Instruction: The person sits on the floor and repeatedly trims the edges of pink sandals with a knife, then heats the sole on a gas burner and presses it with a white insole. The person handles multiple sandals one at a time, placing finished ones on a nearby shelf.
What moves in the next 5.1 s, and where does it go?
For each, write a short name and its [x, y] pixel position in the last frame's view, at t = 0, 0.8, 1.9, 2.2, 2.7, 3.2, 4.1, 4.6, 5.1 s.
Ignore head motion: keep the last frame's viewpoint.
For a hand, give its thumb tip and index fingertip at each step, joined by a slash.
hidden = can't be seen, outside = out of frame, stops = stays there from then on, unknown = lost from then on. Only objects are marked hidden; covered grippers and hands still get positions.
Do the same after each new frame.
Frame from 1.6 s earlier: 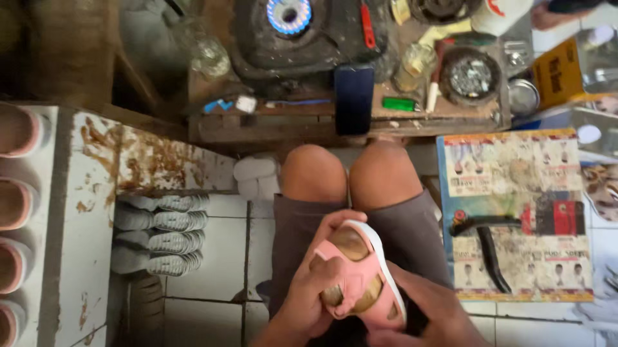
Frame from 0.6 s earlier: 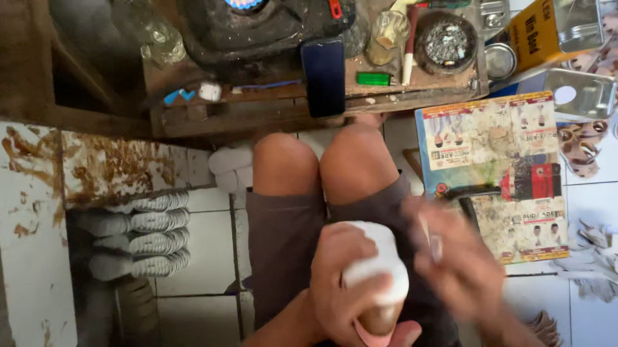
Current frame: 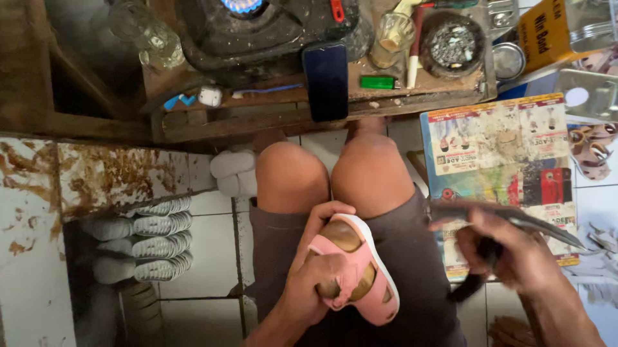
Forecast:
pink sandal with white sole: [353, 270] [344, 258] [352, 254] [398, 330] [370, 284] [357, 278] [353, 262] stops
black cobbler's hammer: [494, 236] [458, 271] [487, 315] [498, 293] [451, 228] [458, 253] [464, 316] [445, 295] [456, 279]
left hand: [335, 257]/[350, 212] [334, 256]/[353, 216] [289, 239]/[314, 209] [398, 342]/[413, 319] [383, 312]/[370, 275] [345, 269]/[363, 245] [337, 228]/[352, 224] [350, 248]/[357, 237] [347, 249]/[358, 239]
right hand: [466, 219]/[444, 203] [419, 294]/[401, 273] [463, 306]/[437, 265] [484, 290]/[427, 280] [432, 268]/[402, 259] [428, 282]/[405, 268] [428, 327]/[412, 297] [416, 308]/[404, 281] [419, 282]/[406, 257]

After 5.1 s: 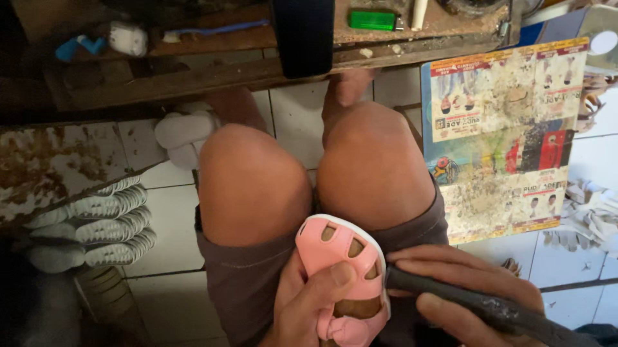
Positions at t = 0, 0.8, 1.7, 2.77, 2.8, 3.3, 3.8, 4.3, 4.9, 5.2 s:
pink sandal with white sole: [346, 283] [349, 299] [356, 278] [313, 251] [281, 262] [315, 214] [312, 211] [315, 234] [347, 258] [353, 284]
black cobbler's hammer: [483, 307] [493, 290] [511, 288] [520, 266] [513, 260] [503, 334] [481, 332] [500, 314] [502, 283] [528, 295]
left hand: [342, 270]/[354, 248] [329, 270]/[365, 251] [381, 304]/[362, 260] [327, 332]/[275, 183] [294, 331]/[232, 157] [311, 197]/[306, 173] [313, 203]/[308, 178] [346, 261]/[266, 203] [386, 280]/[291, 208] [358, 342]/[320, 197]
right hand: [426, 292]/[409, 257] [444, 296]/[401, 266] [454, 291]/[419, 260] [493, 243]/[439, 225] [493, 236]/[438, 222] [449, 288]/[415, 238] [429, 294]/[404, 243] [422, 311]/[396, 268] [435, 287]/[415, 255] [454, 295]/[424, 263]

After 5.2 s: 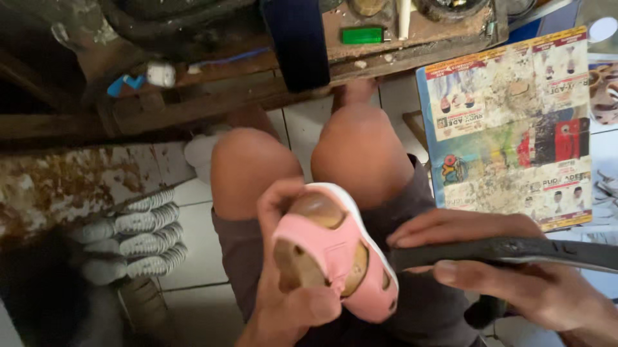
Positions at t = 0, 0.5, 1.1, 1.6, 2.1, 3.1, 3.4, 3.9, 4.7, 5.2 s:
pink sandal with white sole: [334, 253] [328, 250] [329, 256] [332, 258] [335, 265] [410, 268] [418, 257] [414, 315] [398, 211] [463, 183]
black cobbler's hammer: [497, 256] [485, 298] [475, 262] [479, 256] [477, 260] [479, 167] [482, 175] stops
left hand: [334, 294]/[306, 185] [331, 257]/[321, 191] [338, 274]/[335, 203] [323, 260]/[331, 201] [336, 274]/[344, 207] outside/[412, 213] [479, 338]/[413, 190] outside/[432, 275] [428, 229]/[428, 158] [508, 223]/[507, 120]
right hand: [443, 273]/[416, 248] [419, 300]/[400, 271] [416, 282]/[392, 259] [415, 274]/[394, 247] [424, 272]/[396, 243] [469, 167]/[484, 139] [422, 303]/[460, 242] outside/[405, 229] [414, 244]/[445, 172] [464, 180]/[463, 119]

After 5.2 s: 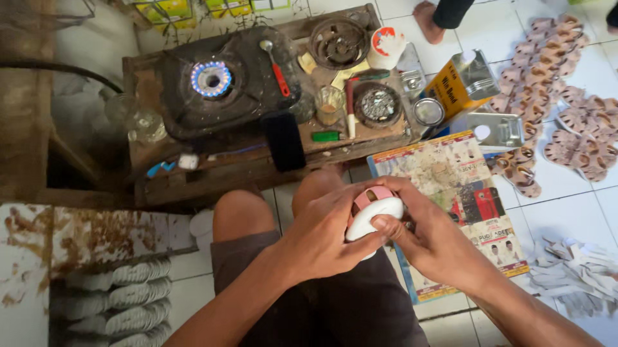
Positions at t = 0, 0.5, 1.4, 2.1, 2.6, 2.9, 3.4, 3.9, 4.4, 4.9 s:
pink sandal with white sole: [374, 218] [376, 265] [311, 274] [343, 291] [345, 294] [354, 294] [348, 296] [360, 315] [387, 268] [481, 229]
left hand: [388, 231]/[380, 180] [383, 304]/[387, 230] [291, 292]/[295, 231] [351, 305]/[307, 254] [345, 317]/[312, 250] [297, 267]/[328, 234] [290, 266]/[320, 234] [344, 343]/[321, 274] [366, 324]/[334, 248] [335, 290]/[337, 260]
right hand: [380, 220]/[376, 186] [384, 255]/[367, 201] [358, 289]/[332, 255] [357, 336]/[353, 260] [351, 346]/[346, 269] outside/[342, 275] outside/[343, 278] outside/[388, 270] [432, 300]/[415, 246] [494, 236]/[486, 241]

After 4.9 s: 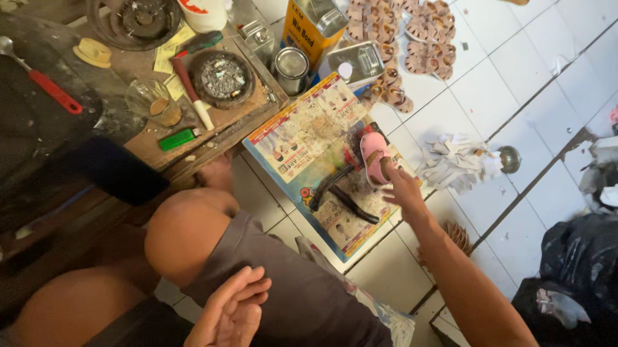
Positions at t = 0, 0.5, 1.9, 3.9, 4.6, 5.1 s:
pink sandal with white sole: [377, 159] [373, 157] [254, 281] hidden hidden hidden
pink sandal upper on a last: hidden hidden hidden [153, 291] [122, 154] [104, 170]
left hand: [254, 304]/[246, 270] [318, 289]/[315, 255] outside/[230, 275] unknown
right hand: [388, 163]/[384, 168] [372, 162]/[383, 174] [255, 235]/[212, 205] [109, 262]/[94, 286] [120, 108]/[77, 121] [100, 123]/[60, 143]

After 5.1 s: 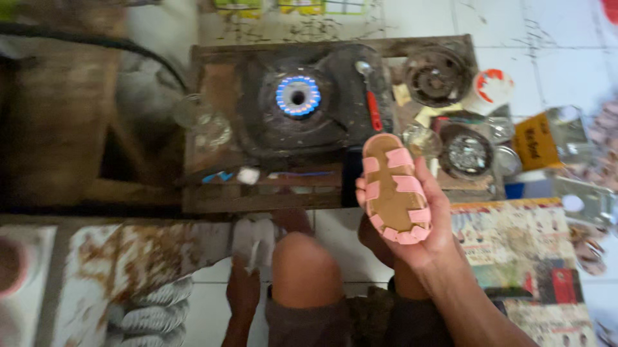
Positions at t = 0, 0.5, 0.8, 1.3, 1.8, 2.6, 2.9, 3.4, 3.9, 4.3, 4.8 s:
pink sandal upper on a last: [395, 189] [362, 131] [372, 117] [365, 96] [363, 88] [316, 101] [271, 61] [256, 55] [390, 166] [423, 326] outside
white rubber sole: [247, 241] [258, 84] [290, 68] [239, 89] [283, 88] [340, 217] [336, 210] [309, 204] [302, 210] [353, 311] [365, 337]
left hand: [259, 269]/[246, 256] [262, 124]/[250, 96] [299, 86]/[271, 46] [251, 90]/[236, 72] [295, 109]/[254, 68] [332, 204]/[339, 182] [326, 194]/[337, 176] [289, 189]/[301, 165] [257, 197]/[281, 163] [311, 288]/[341, 248] [353, 345]/[362, 294]
right hand: [422, 158]/[382, 155] [383, 98]/[350, 104] [396, 86]/[364, 91] [383, 61]/[353, 67] [371, 55]/[353, 57] [294, 94]/[307, 88] [262, 63]/[279, 52] [241, 55]/[266, 48] [419, 121]/[368, 134] [444, 308]/[398, 279] outside/[415, 310]

